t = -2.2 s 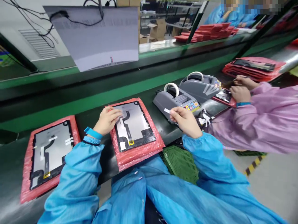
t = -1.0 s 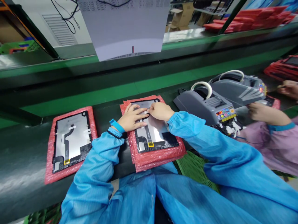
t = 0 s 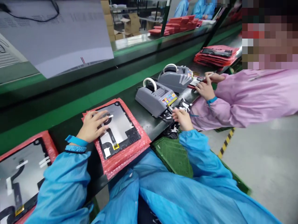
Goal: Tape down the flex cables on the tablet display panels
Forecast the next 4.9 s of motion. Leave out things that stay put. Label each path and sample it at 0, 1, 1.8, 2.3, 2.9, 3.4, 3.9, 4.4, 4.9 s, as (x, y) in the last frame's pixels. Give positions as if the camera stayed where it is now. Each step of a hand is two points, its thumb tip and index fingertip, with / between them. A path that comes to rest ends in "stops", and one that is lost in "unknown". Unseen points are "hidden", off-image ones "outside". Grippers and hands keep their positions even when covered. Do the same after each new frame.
white tape strip: hidden (171, 109) (127, 117) (128, 119) (129, 121) (128, 121) stops
white tape strip: (170, 109) (182, 103) (134, 104) (132, 107) (131, 109) (128, 114) (128, 117) (128, 118) (127, 119)
left hand: (107, 125)/(109, 118) (123, 120)/(123, 115) (127, 117)/(122, 122) (125, 119)/(124, 123) (126, 120)/(124, 125) (121, 113)/(121, 116) (122, 117)/(122, 121) (123, 117)/(122, 121) (123, 119)/(120, 121)
right hand: (172, 107)/(173, 113) (170, 108)/(179, 106) (127, 116)/(134, 107) (128, 119)/(132, 109) (129, 121)/(131, 111) (127, 114)/(130, 116) (127, 116)/(129, 117) (127, 117)/(129, 118) (124, 119)/(131, 117)

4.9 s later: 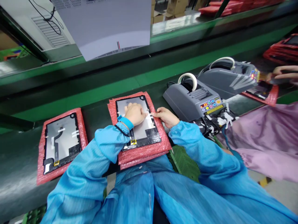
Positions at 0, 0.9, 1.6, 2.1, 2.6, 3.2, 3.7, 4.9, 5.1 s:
tablet display panel on red bubble wrap: (137, 123) (138, 122) (71, 138) (58, 144) stops
white tape strip: hidden (131, 109) (67, 129) (58, 131) stops
white tape strip: (149, 118) (149, 115) (85, 131) (73, 135) stops
white tape strip: (150, 114) (149, 111) (85, 129) (73, 133) stops
white tape strip: hidden hidden hidden hidden (206, 117) (207, 118) (167, 113) (164, 110) (163, 109)
left hand: (147, 114)/(143, 115) (112, 121)/(115, 125) (44, 145)/(47, 144) (57, 138)/(53, 132) (128, 112)/(131, 111) (120, 115)/(121, 113) (116, 122)/(115, 127) (117, 119)/(115, 127) (119, 118)/(115, 125)
right hand: (148, 114)/(156, 113) (140, 116)/(145, 110) unknown

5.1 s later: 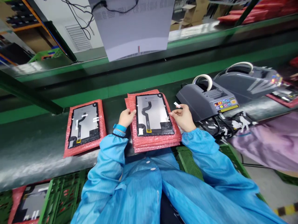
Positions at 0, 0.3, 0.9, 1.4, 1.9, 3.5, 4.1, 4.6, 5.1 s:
tablet display panel on red bubble wrap: (154, 114) (154, 115) (154, 115) (153, 115) (152, 115) outside (294, 67) hidden hidden
white tape strip: (177, 105) (178, 106) (180, 104) (178, 104) (177, 102) hidden hidden hidden (203, 87)
left hand: (135, 110)/(131, 116) (136, 110)/(132, 115) (137, 109)/(133, 114) (137, 109)/(133, 114) (136, 110)/(133, 113) (131, 112)/(127, 113) (126, 116)/(122, 117) (129, 114)/(125, 117) (147, 110)/(150, 109)
right hand: (168, 113)/(178, 107) (169, 114)/(179, 108) (169, 113)/(180, 106) (169, 113)/(178, 106) (170, 113)/(175, 105) outside outside unknown

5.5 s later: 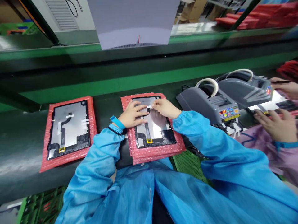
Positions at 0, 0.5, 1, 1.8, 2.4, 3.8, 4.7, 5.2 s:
white tape strip: hidden hidden hidden hidden (227, 123) (173, 118) (167, 118) (165, 118)
white tape strip: hidden hidden hidden (226, 124) (239, 121) (185, 105) (172, 106) (171, 112)
left hand: (146, 123)/(149, 114) (147, 123)/(149, 114) (148, 124)/(149, 113) (150, 113)/(150, 105) (158, 108)/(154, 105) (167, 116)/(164, 120) (162, 117)/(158, 121) (167, 109)/(163, 112)
right hand: (151, 105)/(152, 109) (149, 107)/(150, 109) (147, 108)/(151, 111) (233, 122)/(226, 129) (234, 120)/(234, 125) (174, 117)/(184, 109) (165, 119)/(172, 109) (171, 113)/(171, 115)

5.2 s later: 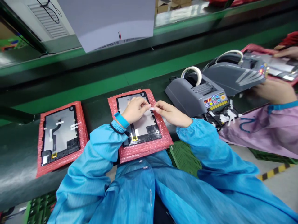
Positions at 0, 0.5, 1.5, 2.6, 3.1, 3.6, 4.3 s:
tablet display panel on red bubble wrap: (139, 119) (139, 119) (139, 119) (92, 125) (59, 136) stops
white tape strip: hidden hidden hidden (85, 114) (58, 123) stops
white tape strip: (151, 114) (149, 115) (149, 115) (105, 118) (75, 129) (72, 129) (72, 129)
white tape strip: (153, 108) (150, 109) (150, 111) (107, 114) (75, 126) (72, 126) (72, 126)
white tape strip: hidden hidden hidden hidden hidden (221, 116) (145, 108)
left hand: (150, 105)/(147, 108) (147, 106)/(145, 111) (147, 110)/(144, 111) (65, 130)/(63, 134) (40, 146)/(40, 138) (116, 121)/(119, 117) (135, 120)/(138, 113)
right hand: (153, 109)/(154, 111) (151, 108)/(153, 110) (148, 112)/(154, 111) (97, 115)/(101, 109) (67, 125)/(69, 118) (218, 107)/(217, 115) (151, 106)/(151, 110)

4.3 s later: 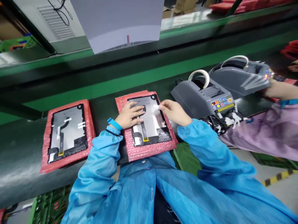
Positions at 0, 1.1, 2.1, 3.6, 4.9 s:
white tape strip: (156, 108) (142, 109) (146, 106) hidden hidden
white tape strip: hidden hidden hidden (167, 114) (160, 117)
white tape strip: hidden hidden (234, 111) (177, 100) (170, 105)
left hand: (142, 120)/(145, 113) (143, 123)/(146, 113) (139, 109)/(138, 104) (164, 112)/(160, 116) (154, 110)/(153, 111)
right hand: (159, 107)/(160, 110) (144, 107)/(151, 107) (236, 113)/(232, 118) (170, 113)/(179, 106) (168, 111)/(170, 110)

